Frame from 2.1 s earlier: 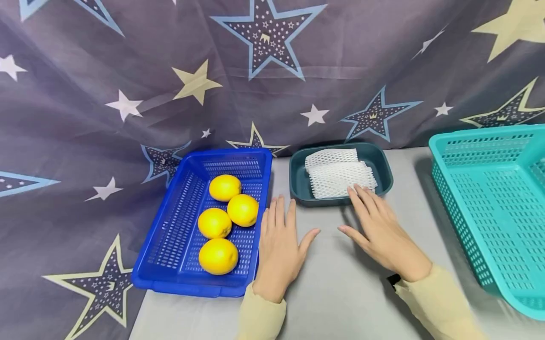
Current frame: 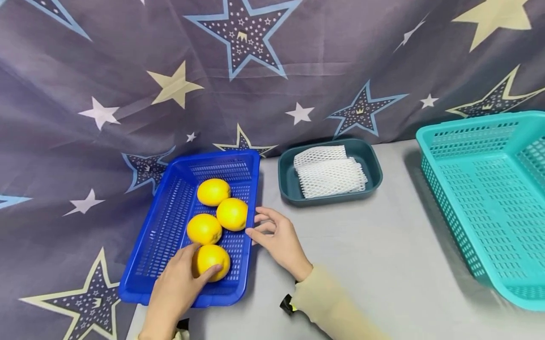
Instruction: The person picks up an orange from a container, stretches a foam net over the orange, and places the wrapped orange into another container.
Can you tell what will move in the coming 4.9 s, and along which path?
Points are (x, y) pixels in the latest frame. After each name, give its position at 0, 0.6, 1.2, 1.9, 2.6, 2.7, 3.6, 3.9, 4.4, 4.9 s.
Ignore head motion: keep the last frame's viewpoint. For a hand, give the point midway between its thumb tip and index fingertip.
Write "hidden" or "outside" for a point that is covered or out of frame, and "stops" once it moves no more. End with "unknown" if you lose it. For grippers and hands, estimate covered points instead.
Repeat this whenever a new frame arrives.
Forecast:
orange: (211, 263) (212, 264) (217, 266) (208, 255) (227, 249) (230, 250) (251, 235) (266, 234) (291, 228) (308, 226)
left hand: (206, 253) (208, 258) (216, 258) (207, 249) (227, 246) (231, 247) (245, 235) (259, 234) (283, 226) (299, 224)
right hand: (244, 218) (244, 219) (244, 218) (244, 219) (229, 226) (225, 233) (246, 223) (262, 222) (290, 222) (305, 223)

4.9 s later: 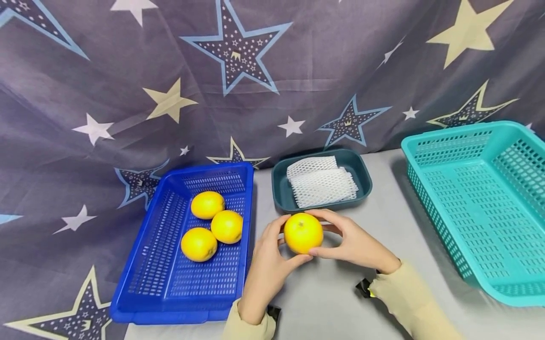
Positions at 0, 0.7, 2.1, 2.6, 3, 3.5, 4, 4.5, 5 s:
orange: (303, 233) (318, 231) (322, 234) stops
left hand: (294, 232) (309, 231) (313, 232) stops
right hand: (299, 231) (313, 230) (326, 226) (321, 192) (321, 180) (323, 181) stops

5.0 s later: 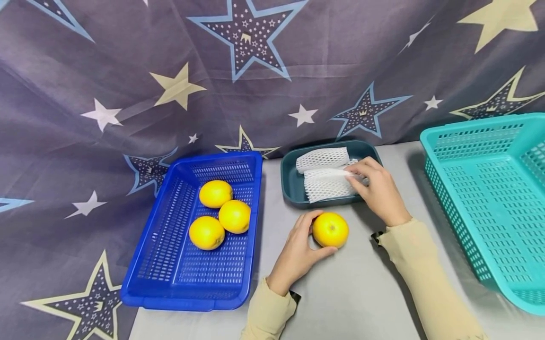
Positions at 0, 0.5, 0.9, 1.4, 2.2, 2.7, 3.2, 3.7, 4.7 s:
white foam net: (331, 182) (328, 172) (324, 169) (322, 192) (300, 217) (347, 237) (329, 239) (348, 239) (332, 226)
left hand: (322, 228) (322, 229) (321, 228) (313, 214) (300, 210) (327, 232) (313, 214) (313, 220) (304, 216)
right hand: (338, 175) (343, 169) (343, 168) (333, 182) (321, 195) (331, 199) (326, 206) (325, 216) (336, 203)

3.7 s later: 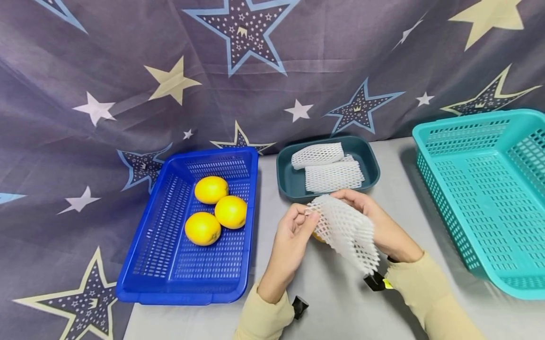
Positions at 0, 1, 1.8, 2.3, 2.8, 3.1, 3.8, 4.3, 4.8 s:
white foam net: (344, 231) (327, 220) stops
left hand: (309, 214) (300, 211) (299, 217) (299, 216) (299, 218) (300, 219) (317, 221) (315, 223) (318, 219)
right hand: (321, 210) (331, 198) (334, 211) (329, 209) (333, 214) (338, 213) (336, 214) (337, 219) (330, 216)

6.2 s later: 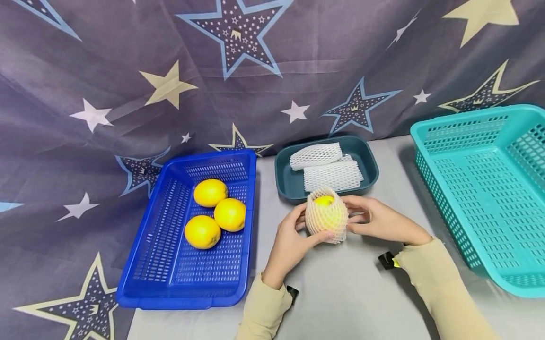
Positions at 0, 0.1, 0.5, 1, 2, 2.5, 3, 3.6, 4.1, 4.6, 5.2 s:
orange: (325, 213) (325, 213) (325, 211) (327, 211) (328, 211) (334, 208) (361, 196) (401, 186) (423, 186) (444, 182) (474, 145)
white foam net: (326, 216) (325, 216) (323, 215) (324, 215) (325, 215) (331, 212) (359, 200) (397, 190) (420, 189) (438, 186) (469, 149)
left hand: (315, 215) (313, 214) (310, 212) (310, 211) (311, 212) (318, 208) (339, 199) (375, 192) (397, 193) (416, 193) (445, 217)
right hand: (331, 213) (330, 212) (329, 207) (321, 207) (321, 208) (328, 202) (348, 192) (387, 184) (410, 183) (428, 179) (461, 144)

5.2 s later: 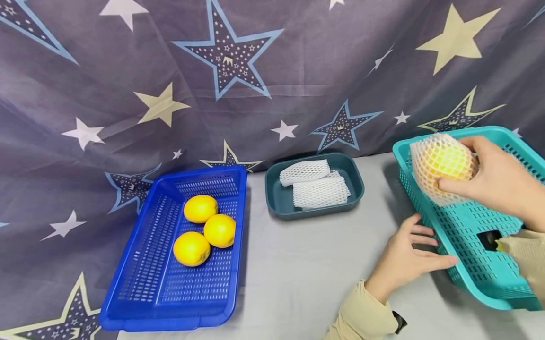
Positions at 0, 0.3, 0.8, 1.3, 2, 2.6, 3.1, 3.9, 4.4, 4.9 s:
orange: (447, 163) (449, 150) (442, 161) (431, 176) (431, 176) (435, 178) stops
white foam net: (443, 167) (447, 155) (441, 165) (431, 178) (431, 179) (435, 180) stops
left hand: (425, 230) (433, 233) (434, 233) (433, 234) (433, 234) (401, 225) (357, 224) (312, 232) (302, 229) (262, 211)
right hand: (437, 162) (441, 148) (435, 154) (423, 170) (426, 163) (397, 160) (366, 184) (343, 216) (328, 217) (282, 230)

